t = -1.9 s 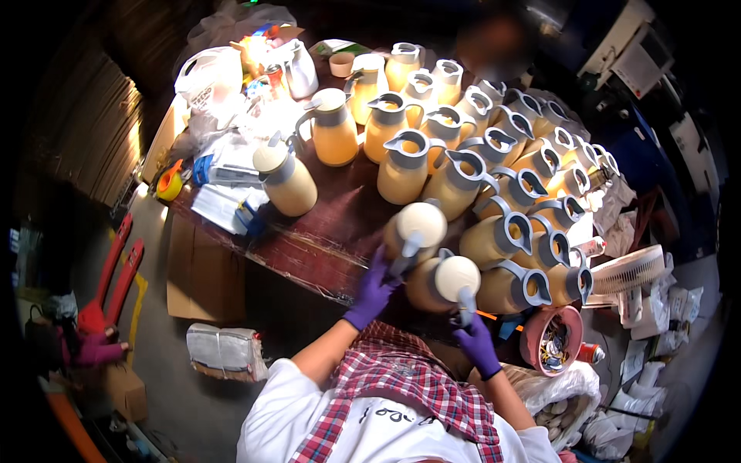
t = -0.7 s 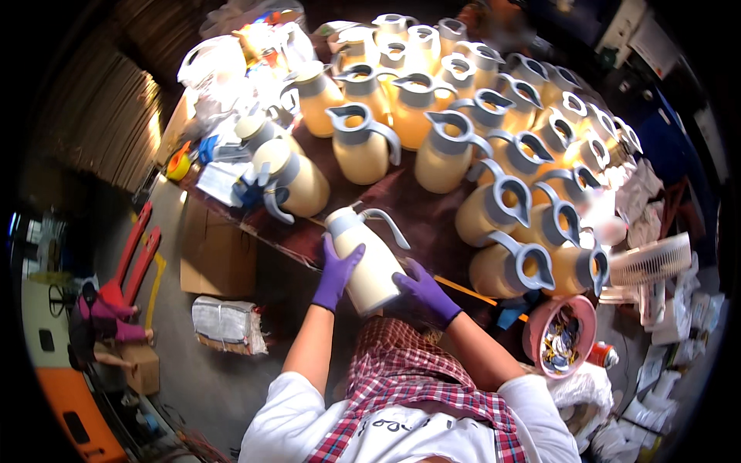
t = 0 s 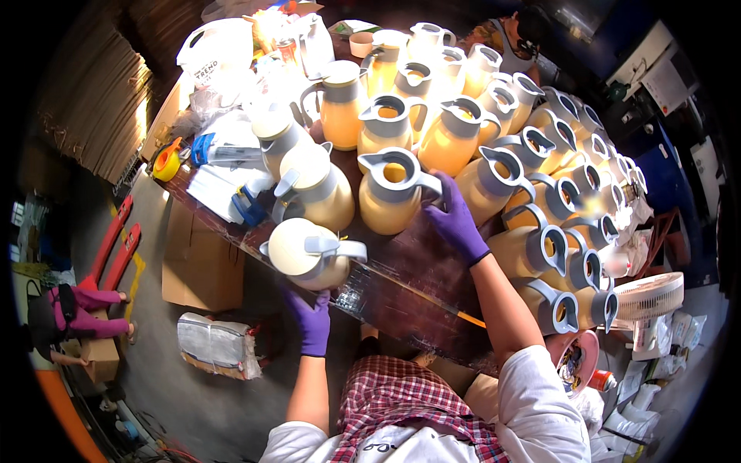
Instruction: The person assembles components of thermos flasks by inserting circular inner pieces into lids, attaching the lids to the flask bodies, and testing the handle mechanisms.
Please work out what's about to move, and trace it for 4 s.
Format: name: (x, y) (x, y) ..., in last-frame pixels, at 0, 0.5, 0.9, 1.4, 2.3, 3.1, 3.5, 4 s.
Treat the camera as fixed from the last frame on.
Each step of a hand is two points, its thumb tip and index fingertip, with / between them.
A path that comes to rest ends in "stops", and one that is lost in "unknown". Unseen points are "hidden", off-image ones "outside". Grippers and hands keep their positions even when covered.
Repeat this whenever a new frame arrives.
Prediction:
cream flask with grey collar and handle: (390, 192) (471, 291) (481, 349) (459, 325) (458, 339) stops
round white tag with gold string: hidden hidden hidden hidden (481, 386) (467, 358) (460, 360) hidden
left hand: (326, 291)/(284, 278) (428, 320)/(414, 290) (466, 383)/(441, 347) (438, 345)/(435, 332) (451, 390)/(456, 378) (446, 359)/(456, 342) (441, 353)/(462, 351) (390, 331)/(386, 314)
right hand: (428, 206)/(433, 181) (445, 357)/(460, 326) (518, 421)/(526, 412) (571, 350)/(570, 351) (486, 391)/(482, 380) (473, 367)/(477, 361) (463, 367)/(473, 363) (489, 414)/(506, 414)

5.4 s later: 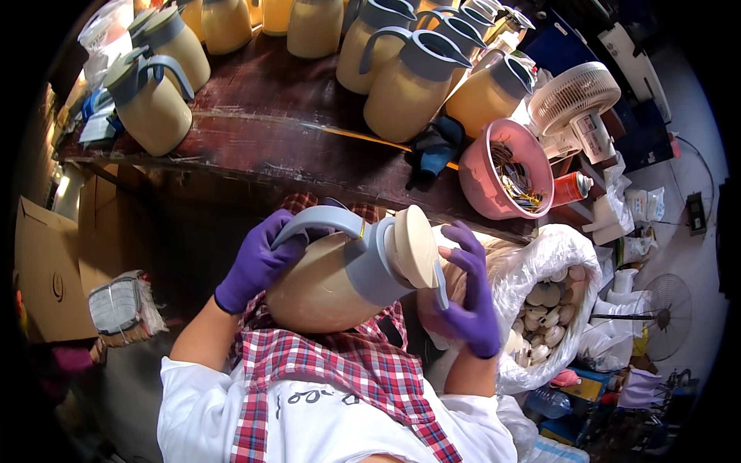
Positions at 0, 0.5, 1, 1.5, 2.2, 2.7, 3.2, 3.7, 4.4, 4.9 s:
cream flask with grey collar and handle: (339, 274) (333, 293) (296, 296) (310, 278) (264, 281) (277, 279) (284, 274) (276, 238) (140, 99) (160, 82)
cream flask with grey collar and handle: (277, 15) (277, 15) (277, 15) (277, 15) (277, 15) (277, 15) (277, 15) (277, 15) outside (265, 56)
round white tag with gold string: hidden hidden hidden hidden hidden (289, 242) (271, 249) (278, 224) hidden hidden
cream flask lid with grey lever: (413, 247) (392, 291) (366, 277) (347, 267) (311, 265) (279, 262) (256, 255) (276, 187) (116, 66) (137, 48)
left hand: (305, 240)/(305, 235) (334, 261)/(336, 243) (304, 266)/(309, 256) (302, 282)/(308, 249) (266, 260)/(281, 250) (262, 290)/(274, 275) (268, 285)/(291, 281) (302, 287)/(294, 248) (144, 153)/(137, 142) (137, 126)/(119, 119)
right hand: (435, 293)/(445, 250) (404, 295)/(384, 232) (322, 336)/(281, 306) (360, 252)/(353, 213) (282, 356)/(234, 338) (330, 262)/(306, 248) (315, 271)/(293, 242) (293, 158)/(287, 154) outside (257, 40)/(291, 27)

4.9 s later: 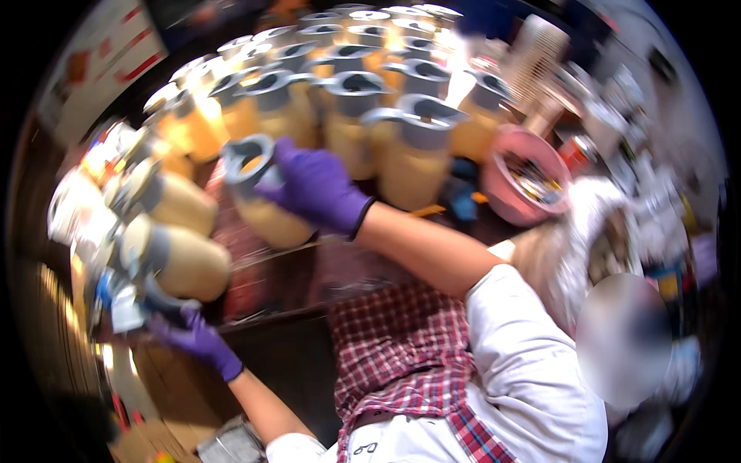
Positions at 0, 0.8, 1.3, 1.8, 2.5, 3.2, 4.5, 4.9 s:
cream flask with grey collar and handle: (269, 194) (318, 240) stops
round white tag with gold string: hidden hidden (532, 143) (540, 164) (496, 219) (374, 239) (300, 270) (248, 232)
left hand: (180, 310)/(157, 311) (351, 329)/(316, 316) (452, 308)/(458, 286) (442, 296)/(445, 276) (453, 260)/(483, 227) (299, 290)/(313, 281) (288, 259)/(280, 235) (231, 221)/(230, 203)
right hand: (257, 189)/(281, 158) (523, 156)/(524, 157) (546, 137)/(541, 134) (543, 154)/(540, 141) (508, 211)/(487, 190) (384, 232)/(374, 231) (314, 261)/(301, 237) (326, 270)/(308, 242)

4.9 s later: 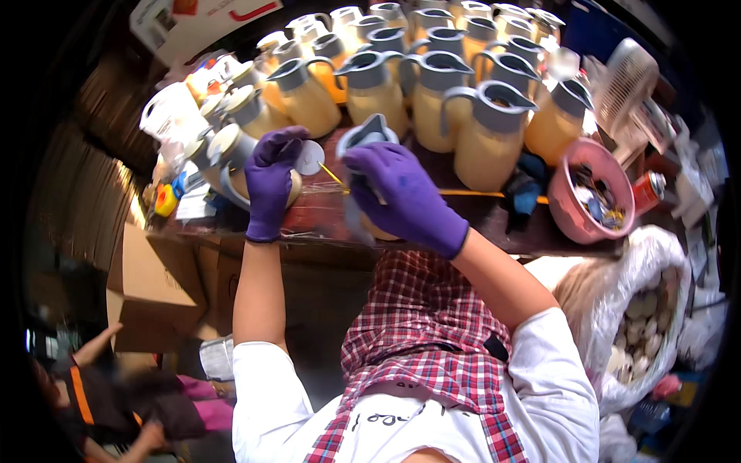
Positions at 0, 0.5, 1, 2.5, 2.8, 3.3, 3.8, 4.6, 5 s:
cream flask with grey collar and handle: (375, 185) (373, 188) (441, 305) (383, 322) (414, 310) (418, 312) (414, 303) (427, 292) (402, 317)
cream flask lid with grey lever: hidden hidden (627, 259) hidden hidden hidden (428, 264) (419, 288) (414, 302)
left hand: (297, 146)/(299, 132) (353, 232)/(337, 215) (397, 297)/(398, 269) (387, 322)/(407, 296) (422, 318)/(424, 284) (415, 312)/(419, 281) (414, 304)/(415, 277) (428, 323)/(427, 294) (401, 323)/(407, 299)
right hand: (357, 194)/(345, 165) (627, 290)/(633, 279) (636, 276)/(635, 261) (424, 354)/(393, 337) (448, 278)/(435, 256) (444, 276)/(438, 248) (441, 279)/(438, 234) (444, 257)/(436, 240) (435, 295)/(417, 287)

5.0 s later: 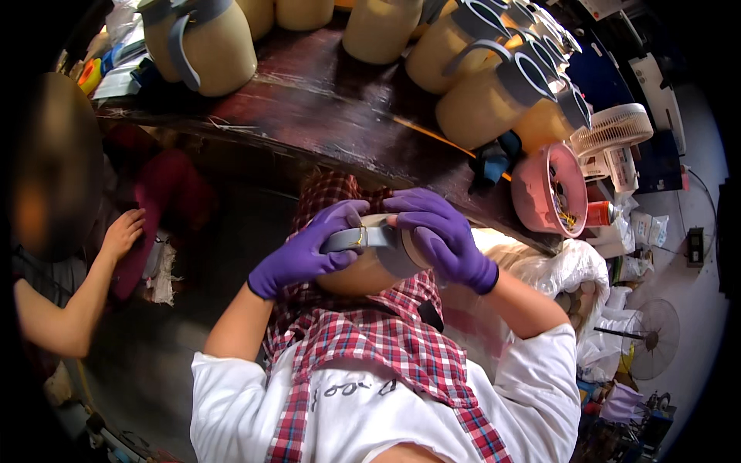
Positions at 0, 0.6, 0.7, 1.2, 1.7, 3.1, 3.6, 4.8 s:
cream flask with grey collar and handle: (368, 257) (369, 265) (369, 261) (364, 140) (223, 28) (215, 38) stops
round white tag with gold string: hidden hidden hidden hidden hidden (574, 185) (393, 180) (383, 78)
cream flask lid with grey lever: (415, 243) (427, 267) (421, 258) (399, 75) outside stops
left hand: (361, 263)/(366, 235) (345, 293)/(345, 260) (360, 293)/(355, 268) (324, 218)/(317, 181) (212, 68)/(181, 57) (371, 178)/(376, 142) (382, 187)/(392, 165) (344, 80)/(355, 52)
right hand: (420, 240)/(397, 225) (425, 250)/(402, 234) (427, 234)/(410, 222) (487, 163)/(470, 142) (401, 232)/(390, 225) (585, 185)/(576, 183) (406, 169)/(398, 166) (381, 58)/(371, 17)

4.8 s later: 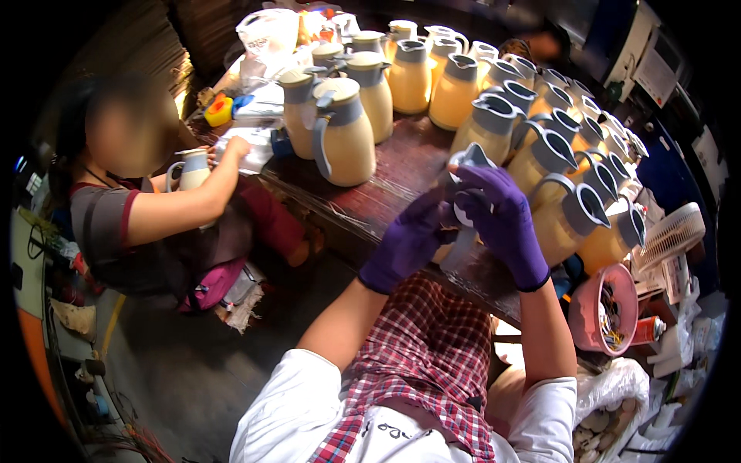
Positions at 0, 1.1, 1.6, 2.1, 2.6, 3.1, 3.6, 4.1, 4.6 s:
cream flask with grey collar and handle: (463, 197) (463, 197) (448, 221) (472, 356) (456, 367) (452, 294) (410, 322) (440, 359) (436, 356)
round white tag with gold string: (463, 212) hidden hidden hidden hidden hidden hidden hidden (463, 350)
cream flask lid with grey lever: hidden hidden hidden (616, 418) (537, 329) (491, 325) (494, 347) (508, 366) (502, 361)
left hand: (437, 209)/(447, 185) (401, 179)/(398, 156) (393, 230)/(395, 205) (464, 326)/(465, 323) (458, 330)/(457, 332) (422, 249)/(430, 251) (383, 263)/(404, 270) (452, 307)/(443, 320) (450, 343)/(451, 329)
right hand: (462, 198)/(457, 166) (489, 254)/(496, 225) (600, 405)/(609, 399) (610, 418)/(618, 423) (528, 392)/(561, 349) (532, 296)/(534, 278) (478, 347)/(497, 329) (504, 385)/(507, 341) (513, 353)/(517, 317)

